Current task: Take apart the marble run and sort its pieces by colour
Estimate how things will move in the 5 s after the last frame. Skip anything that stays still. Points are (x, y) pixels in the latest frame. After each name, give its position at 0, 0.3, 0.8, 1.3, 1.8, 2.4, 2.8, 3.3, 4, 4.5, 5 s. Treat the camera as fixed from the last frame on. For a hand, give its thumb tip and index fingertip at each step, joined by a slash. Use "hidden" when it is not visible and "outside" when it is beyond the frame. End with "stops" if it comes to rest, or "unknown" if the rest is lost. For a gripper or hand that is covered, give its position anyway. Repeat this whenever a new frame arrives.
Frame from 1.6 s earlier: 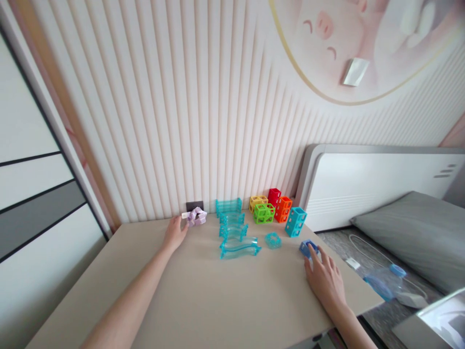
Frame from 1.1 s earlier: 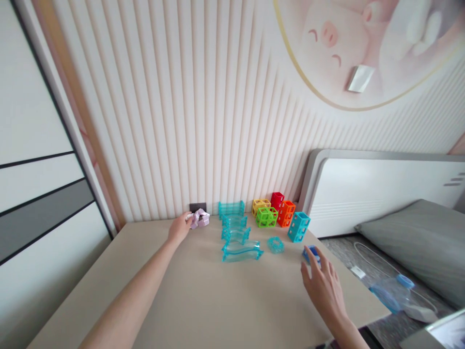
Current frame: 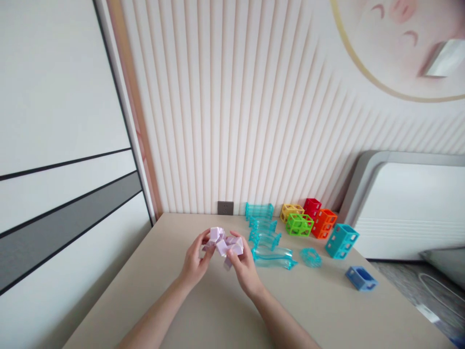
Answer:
lilac and white snake twist puzzle: (224, 244) (224, 250) (222, 251) (231, 253) (230, 250) (229, 250) (219, 226) (212, 222) (224, 203) (255, 191) (259, 194)
left hand: (212, 245)/(211, 234) (211, 247)/(214, 249) (207, 247)/(212, 246) (210, 251)/(216, 246) (206, 249)/(208, 243) (211, 251)/(214, 246) (209, 239)/(213, 247) (213, 241)/(217, 254) (215, 223)/(223, 231) (240, 203)/(243, 217) (249, 223)/(250, 219)
right hand: (230, 249)/(231, 235) (223, 261)/(230, 244) (221, 269)/(229, 248) (238, 255)/(239, 246) (247, 241)/(242, 252) (244, 244)/(236, 261) (244, 247)/(236, 237) (214, 255)/(217, 234) (220, 219)/(219, 222) (251, 203)/(245, 199) (261, 203)/(250, 204)

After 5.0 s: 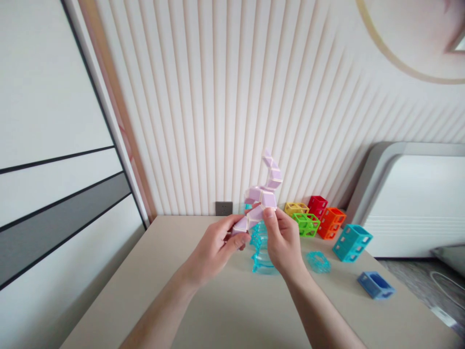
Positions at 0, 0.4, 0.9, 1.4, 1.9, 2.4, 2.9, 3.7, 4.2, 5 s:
lilac and white snake twist puzzle: (262, 199) (259, 198) (268, 197) (247, 200) (236, 203) (240, 205) (254, 202) (253, 213) (256, 213) (238, 218)
left hand: (250, 234)/(250, 227) (250, 236)/(251, 227) (244, 229)/(243, 230) (242, 229)/(243, 227) (240, 236)/(239, 231) (227, 227)/(229, 226) (241, 233)/(239, 224) (229, 220)/(231, 209) (244, 245)/(246, 244) (242, 232)/(248, 223)
right hand: (264, 209)/(250, 210) (256, 218)/(247, 208) (253, 215)/(253, 207) (244, 218)/(235, 211) (245, 212)/(237, 216) (238, 218)/(240, 220) (251, 211)/(244, 210) (242, 222)/(239, 208) (258, 224)/(241, 218) (250, 218)/(241, 218)

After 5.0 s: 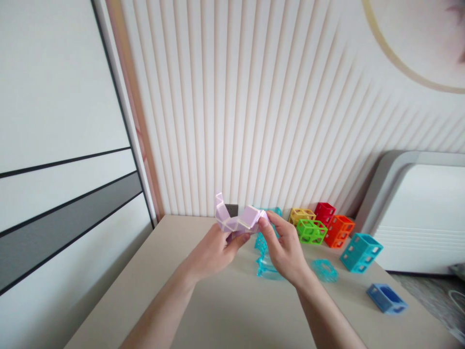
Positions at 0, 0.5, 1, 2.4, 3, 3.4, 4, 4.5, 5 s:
lilac and white snake twist puzzle: (247, 219) (257, 219) (243, 219) (233, 232) (235, 219) (239, 223) (243, 222) (236, 238) (237, 234)
left hand: (250, 233)/(256, 225) (245, 232)/(249, 217) (235, 223)/(238, 210) (233, 237)/(229, 247) (229, 226)/(229, 226) (233, 226)/(234, 222) (241, 228)/(242, 219) (242, 246)/(235, 243) (243, 240)/(237, 238)
right hand: (259, 220)/(249, 220) (269, 211)/(251, 207) (246, 222)/(239, 226) (251, 231)/(238, 224) (244, 225)/(241, 209) (243, 229)/(240, 212) (255, 219)/(245, 219) (244, 243)/(239, 235) (250, 235)/(238, 215)

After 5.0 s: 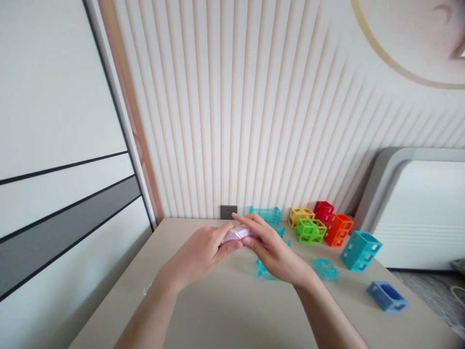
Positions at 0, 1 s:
left hand: (239, 241)/(234, 239) (240, 244)/(232, 253)
right hand: (246, 236)/(234, 216) (252, 244)/(248, 226)

